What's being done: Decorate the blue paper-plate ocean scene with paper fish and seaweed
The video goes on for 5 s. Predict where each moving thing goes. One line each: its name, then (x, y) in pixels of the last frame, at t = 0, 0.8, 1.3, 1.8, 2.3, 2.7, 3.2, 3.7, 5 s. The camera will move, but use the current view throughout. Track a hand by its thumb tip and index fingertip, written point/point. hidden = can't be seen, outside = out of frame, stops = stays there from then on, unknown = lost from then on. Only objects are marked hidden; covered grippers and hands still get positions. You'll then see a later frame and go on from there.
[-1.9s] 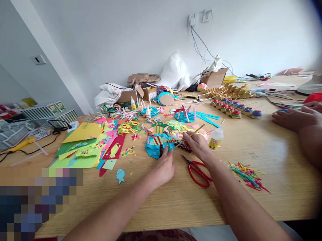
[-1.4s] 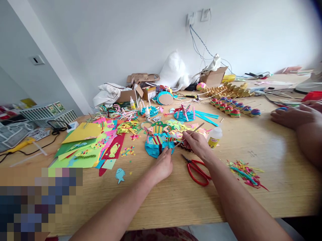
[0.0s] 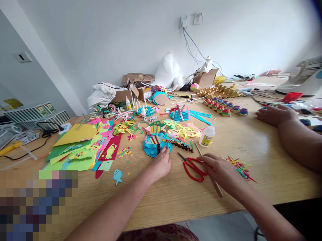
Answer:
blue paper-plate ocean scene with striped fish: (157, 145) (156, 145) (157, 146) (157, 146) (151, 146) stops
left hand: (170, 160)/(170, 148) (171, 159)/(173, 150) (148, 161)/(153, 164) (143, 155)/(152, 157) (138, 157)/(146, 159) (139, 158)/(147, 158) (138, 158)/(147, 158) (138, 158)/(147, 158) (129, 144)/(137, 142)
right hand: (202, 162)/(193, 162) (167, 147)/(167, 148) (169, 149)/(167, 151) (169, 148)/(168, 151) (163, 146)/(162, 149) stops

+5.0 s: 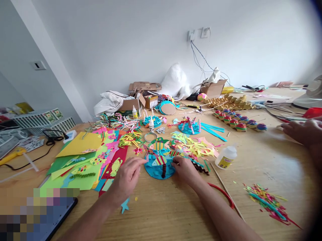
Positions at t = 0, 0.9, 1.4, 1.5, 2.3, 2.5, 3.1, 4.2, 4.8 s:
left hand: (138, 165)/(147, 162) (155, 143)/(157, 144) (157, 147)/(157, 152) (157, 148)/(158, 152) (155, 148)/(158, 149) (155, 149)/(158, 149) (154, 146)/(161, 145) stops

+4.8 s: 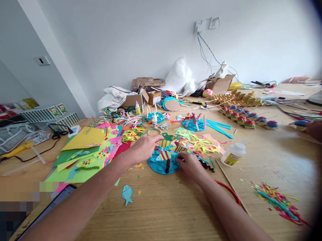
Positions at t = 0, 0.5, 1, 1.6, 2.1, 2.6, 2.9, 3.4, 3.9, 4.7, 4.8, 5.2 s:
left hand: (157, 142)/(164, 139) (155, 144)/(161, 140) (155, 147)/(161, 143) (156, 144)/(164, 141) (154, 143)/(164, 142) (152, 143)/(163, 140) (150, 142)/(161, 139) (148, 163)/(165, 165) (164, 194)/(171, 198) (159, 187)/(170, 190) (162, 188)/(170, 191) (172, 199)/(167, 205)

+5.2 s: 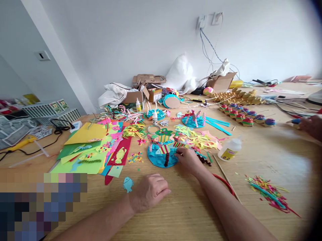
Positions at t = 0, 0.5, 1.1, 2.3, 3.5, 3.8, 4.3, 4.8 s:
left hand: (170, 189)/(166, 194) (171, 189)/(167, 190) (155, 163)/(155, 171) (164, 176)/(163, 180) (164, 176)/(164, 180) (163, 175)/(166, 175) (170, 150)/(176, 152) (174, 147)/(177, 142)

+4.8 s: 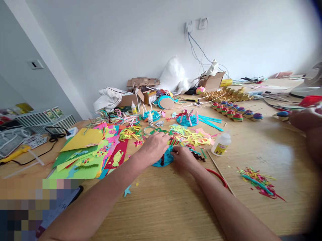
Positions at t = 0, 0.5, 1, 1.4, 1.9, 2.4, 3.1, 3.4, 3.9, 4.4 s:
left hand: (168, 146)/(171, 141) (161, 142)/(169, 144) (162, 143)/(168, 145) (165, 144)/(173, 144) (162, 142)/(170, 143) (162, 143)/(172, 140) (161, 163)/(166, 166) (151, 174)/(156, 176) (153, 174)/(159, 174) (150, 173)/(159, 171)

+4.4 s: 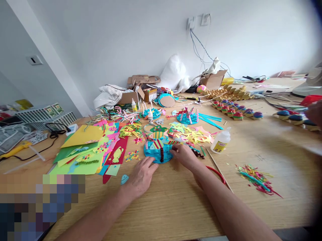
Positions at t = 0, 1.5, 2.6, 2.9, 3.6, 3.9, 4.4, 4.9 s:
left hand: (150, 169)/(159, 167) (175, 144)/(169, 144) (174, 143)/(167, 144) (174, 143)/(167, 145) (175, 144)/(167, 145) stops

